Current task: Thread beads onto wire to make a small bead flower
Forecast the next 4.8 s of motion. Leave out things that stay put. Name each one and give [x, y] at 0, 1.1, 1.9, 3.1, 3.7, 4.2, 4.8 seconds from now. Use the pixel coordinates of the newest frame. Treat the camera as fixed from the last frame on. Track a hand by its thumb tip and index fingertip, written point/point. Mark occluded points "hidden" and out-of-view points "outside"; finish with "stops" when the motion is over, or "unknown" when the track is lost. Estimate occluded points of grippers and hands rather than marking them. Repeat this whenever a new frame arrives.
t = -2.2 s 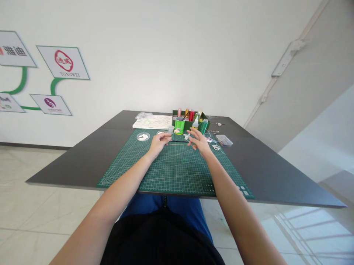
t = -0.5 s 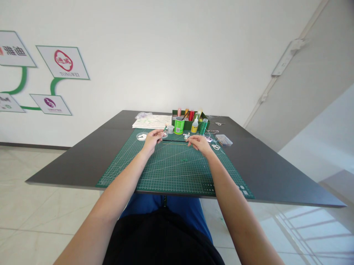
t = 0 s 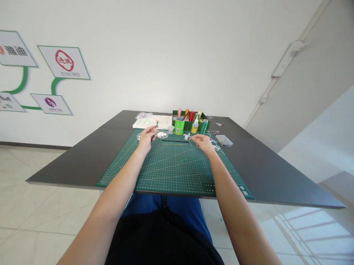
small peach bead flower on green thread-wrapped wire stem: [158, 121] [150, 119] [160, 122] [180, 136] [177, 135] [176, 136] [177, 141]
left hand: [158, 130]/[157, 127] [153, 128]/[151, 126] [159, 131]/[158, 129] [176, 143]/[175, 140] [174, 141]/[173, 139] [171, 142]/[171, 140] [170, 144]/[172, 143]
right hand: [191, 138]/[190, 140] [199, 139]/[198, 141] [195, 138]/[196, 135] [175, 149]/[173, 139] [176, 146]/[173, 146] [176, 149]/[172, 148] [176, 149]/[172, 148]

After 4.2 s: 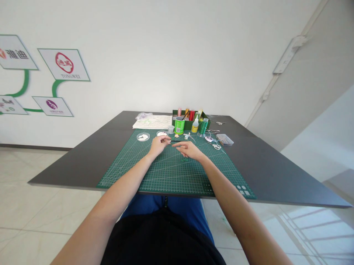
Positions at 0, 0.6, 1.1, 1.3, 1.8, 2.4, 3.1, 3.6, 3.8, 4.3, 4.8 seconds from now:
small peach bead flower on green thread-wrapped wire stem: [176, 136] [176, 141] [181, 146] [181, 148] [184, 152] [186, 150] [183, 139] [177, 133] [175, 133] [173, 134] [173, 137]
left hand: [171, 142]/[171, 140] [170, 144]/[172, 143] [173, 147]/[176, 147] [174, 148]/[177, 148] [177, 151]/[179, 151] [179, 151]/[180, 150] [177, 143]/[176, 142] [172, 139]/[171, 138] [170, 139]/[169, 138] [168, 140]/[168, 139] [167, 141]/[168, 140]
right hand: [176, 149]/[172, 148] [176, 149]/[172, 149] [182, 142]/[176, 141] [184, 141]/[178, 138] [187, 139]/[182, 135] [186, 140]/[182, 136] [181, 146]/[177, 144] [181, 148]/[177, 149] [181, 149]/[177, 150] [180, 151]/[175, 152] [179, 153]/[174, 155]

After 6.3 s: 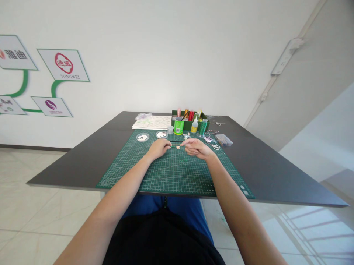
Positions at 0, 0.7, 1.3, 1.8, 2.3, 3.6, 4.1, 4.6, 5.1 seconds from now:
small peach bead flower on green thread-wrapped wire stem: [177, 147] [184, 155] [187, 154] [187, 148] [184, 139] [175, 132] [173, 132] [174, 136] [176, 143]
left hand: [169, 147]/[172, 148] [177, 154]/[178, 154] [180, 155]/[181, 154] [181, 150]/[181, 149] [177, 144]/[177, 142] [170, 138]/[170, 136] [168, 138]/[169, 136] [167, 141]/[169, 139] [169, 145]/[171, 145]
right hand: [186, 146]/[181, 146] [189, 138]/[183, 134] [188, 138]/[183, 132] [186, 140]/[182, 136] [185, 144]/[181, 141] [182, 152]/[176, 152] [181, 152]/[175, 153] [179, 155]/[172, 154] [180, 153]/[172, 151]

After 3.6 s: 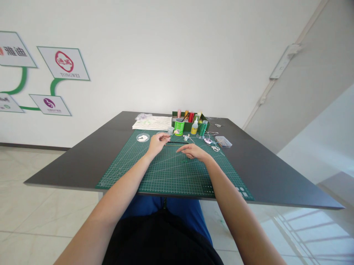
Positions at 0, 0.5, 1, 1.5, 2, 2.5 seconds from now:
small peach bead flower on green thread-wrapped wire stem: [175, 133] [173, 133] [174, 137] [176, 144] [178, 150] [181, 154]
left hand: [170, 139]/[171, 137] [168, 139]/[169, 137] [167, 142]/[169, 140] [169, 146]/[171, 145] [170, 150]/[173, 151] [174, 153]/[175, 154]
right hand: [182, 153]/[176, 153] [181, 153]/[175, 154] [179, 156]/[172, 155] [180, 154]/[172, 152] [180, 151]/[173, 148] [181, 148]/[175, 144]

